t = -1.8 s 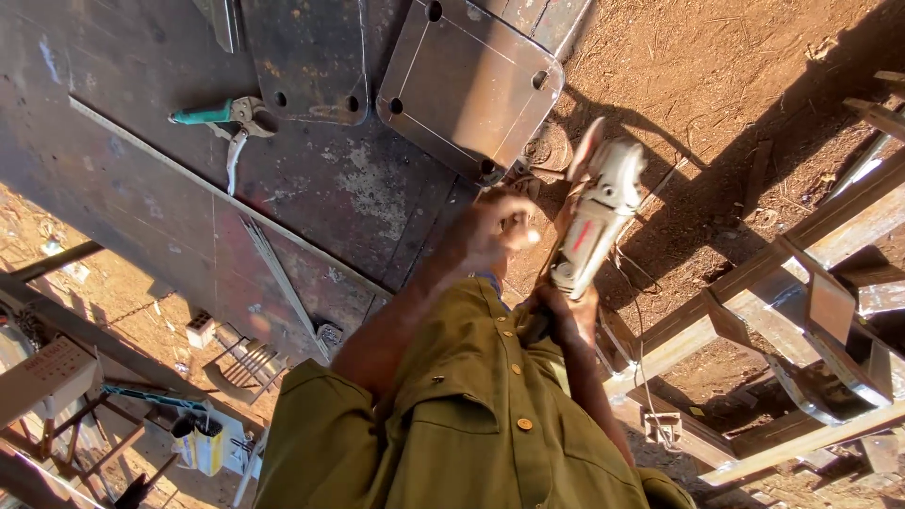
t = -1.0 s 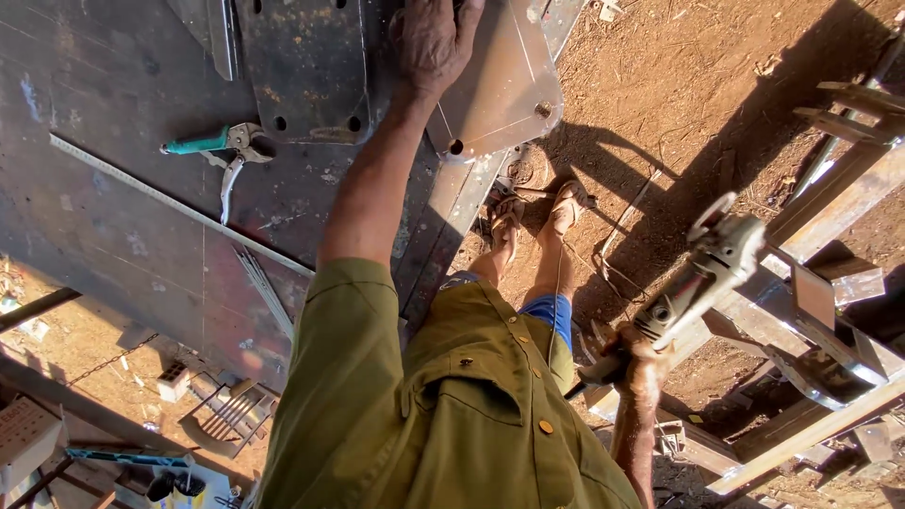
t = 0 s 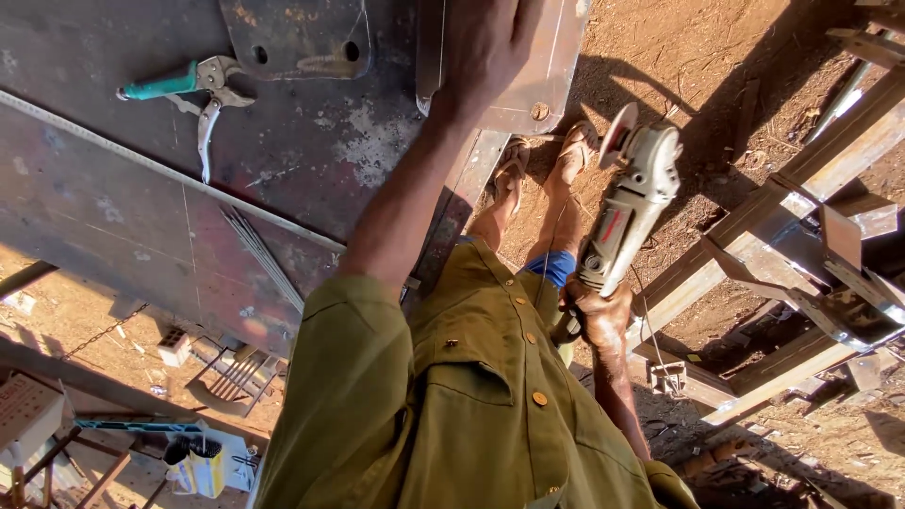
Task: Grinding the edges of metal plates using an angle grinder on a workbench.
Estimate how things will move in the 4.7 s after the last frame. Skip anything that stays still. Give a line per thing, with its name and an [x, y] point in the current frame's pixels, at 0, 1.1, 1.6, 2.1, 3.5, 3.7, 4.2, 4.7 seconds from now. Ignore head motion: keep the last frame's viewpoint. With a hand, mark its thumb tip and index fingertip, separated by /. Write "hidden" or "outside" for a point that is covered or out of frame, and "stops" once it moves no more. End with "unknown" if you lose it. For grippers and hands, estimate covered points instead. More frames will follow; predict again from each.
silver angle grinder: [625, 218] [618, 142] [619, 122] [632, 95] [613, 176] [608, 130] [625, 122] [619, 166]
left hand: [528, 41]/[528, 34] [673, 177]/[627, 137] [634, 118]/[625, 119] [696, 134]/[647, 87] [565, 160]/[581, 175] [638, 138]/[614, 127] [678, 117]/[646, 118] [679, 161]/[625, 122]
right hand: [572, 283]/[581, 275] [574, 232]/[582, 214] [578, 219]/[590, 201] [590, 197]/[598, 170] [573, 251]/[574, 247] [566, 228]/[570, 209] [580, 222]/[581, 207] [577, 263]/[582, 234]

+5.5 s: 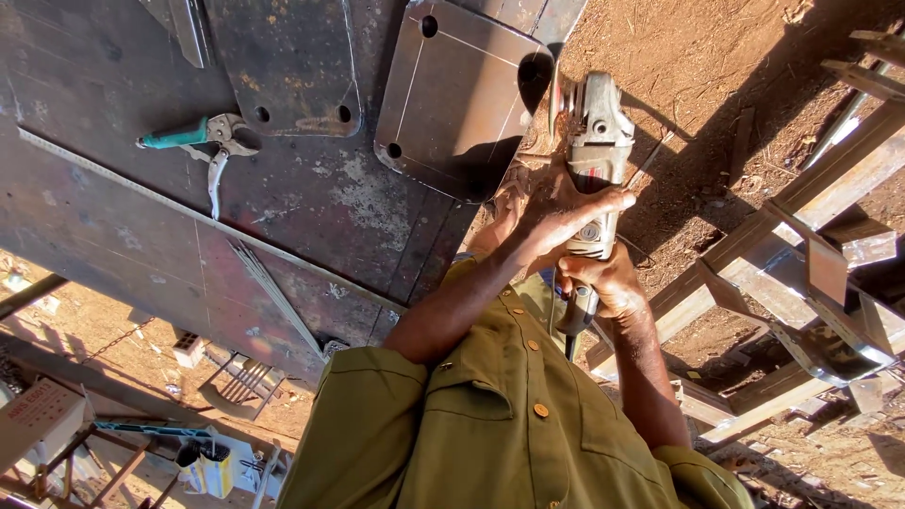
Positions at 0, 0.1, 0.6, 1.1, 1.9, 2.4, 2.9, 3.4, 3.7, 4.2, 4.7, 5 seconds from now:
silver angle grinder: [595, 173] [596, 174] [679, 251] [645, 258] [580, 232] [629, 201] [611, 239] [608, 259] [696, 275] [671, 280] [554, 258] [556, 254]
brown four-hole steel plate with chalk lines: [464, 99] [464, 99] [462, 108] [474, 111] [466, 115] [466, 115] [466, 115] [466, 115] [468, 104] [468, 126] [475, 129] [475, 129]
left hand: [631, 212]/[610, 175] [623, 215]/[603, 178] [468, 31]/[402, 6] [526, 166]/[497, 93] [618, 263]/[595, 218] [655, 212]/[640, 202] [663, 261]/[620, 210] [568, 229]/[549, 195] [491, 61]/[447, 21] [488, 99]/[482, 73] [565, 298]/[554, 272] [574, 302]/[561, 266]
right hand: [559, 269]/[560, 259] [563, 272]/[562, 259] [620, 306]/[624, 294] [590, 322]/[594, 320] [545, 302]/[557, 281] [623, 303]/[621, 266] [590, 319]/[589, 300] [573, 324]/[580, 307] [632, 326]/[633, 319] [628, 347]/[642, 337] [571, 335]/[603, 311] [565, 318]/[597, 304]

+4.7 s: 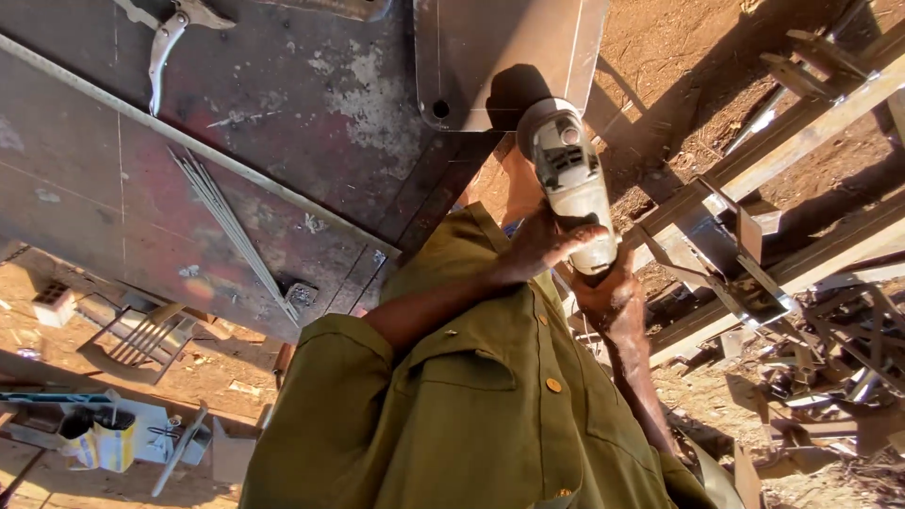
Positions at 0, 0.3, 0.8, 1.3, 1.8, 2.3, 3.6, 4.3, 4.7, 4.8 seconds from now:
silver angle grinder: [577, 195] [579, 192] [607, 139] [541, 61] [463, 79] [484, 182] [656, 298] [624, 227] [610, 237] [589, 231]
brown four-hole steel plate with chalk lines: [509, 40] [509, 40] [509, 40] [509, 40] [509, 40] [509, 40] [522, 31] [512, 22] stops
left hand: [608, 230]/[581, 207] [613, 235]/[589, 202] [627, 187]/[617, 150] [556, 110]/[547, 67] [476, 134]/[472, 89] [483, 226]/[479, 189] [514, 31]/[504, 14] unknown
right hand: [575, 275]/[608, 253] [572, 258]/[605, 245] [591, 225]/[625, 206] [555, 168]/[587, 140] [517, 187]/[546, 157] [519, 259]/[543, 238] [614, 347]/[625, 345] [576, 289]/[598, 266] [556, 285]/[582, 277] [539, 286]/[564, 276]

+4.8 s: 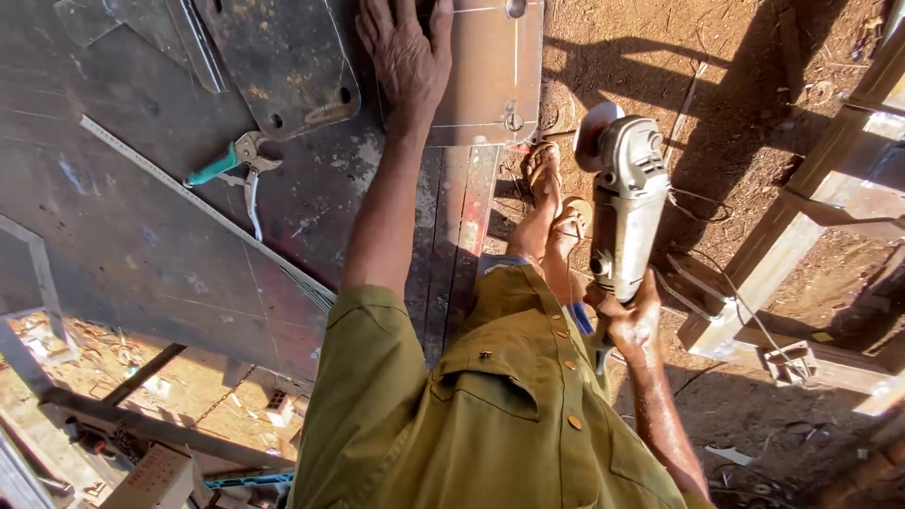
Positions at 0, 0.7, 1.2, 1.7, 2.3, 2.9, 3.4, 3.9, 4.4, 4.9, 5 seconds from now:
silver angle grinder: [628, 215] [572, 161] [568, 165] [590, 136] [597, 128] [591, 159] [576, 188] [569, 201] [704, 178] [724, 186] [672, 192]
brown four-hole steel plate with chalk lines: [458, 62] [449, 67] [449, 67] [449, 67] [449, 67] [449, 67] [449, 67] [449, 67] [448, 63] [446, 96] [449, 103]
left hand: [445, 7]/outside [584, 222]/[580, 184] [583, 187]/[563, 155] [563, 163]/[603, 164] [568, 165]/[623, 160] [640, 191]/[597, 160] [613, 220]/[580, 182] [608, 236]/[562, 208] [523, 81]/[502, 55] [492, 69]/[512, 31] [475, 67]/[479, 28]
right hand: [591, 291]/[621, 273] [546, 250]/[565, 226] [546, 236]/[564, 215] [569, 227]/[576, 210] [602, 228]/[599, 207] [561, 243]/[565, 235] [562, 262]/[562, 247] [557, 291]/[557, 275] [661, 255]/[660, 239] [669, 266]/[674, 254] [639, 270]/[642, 252]

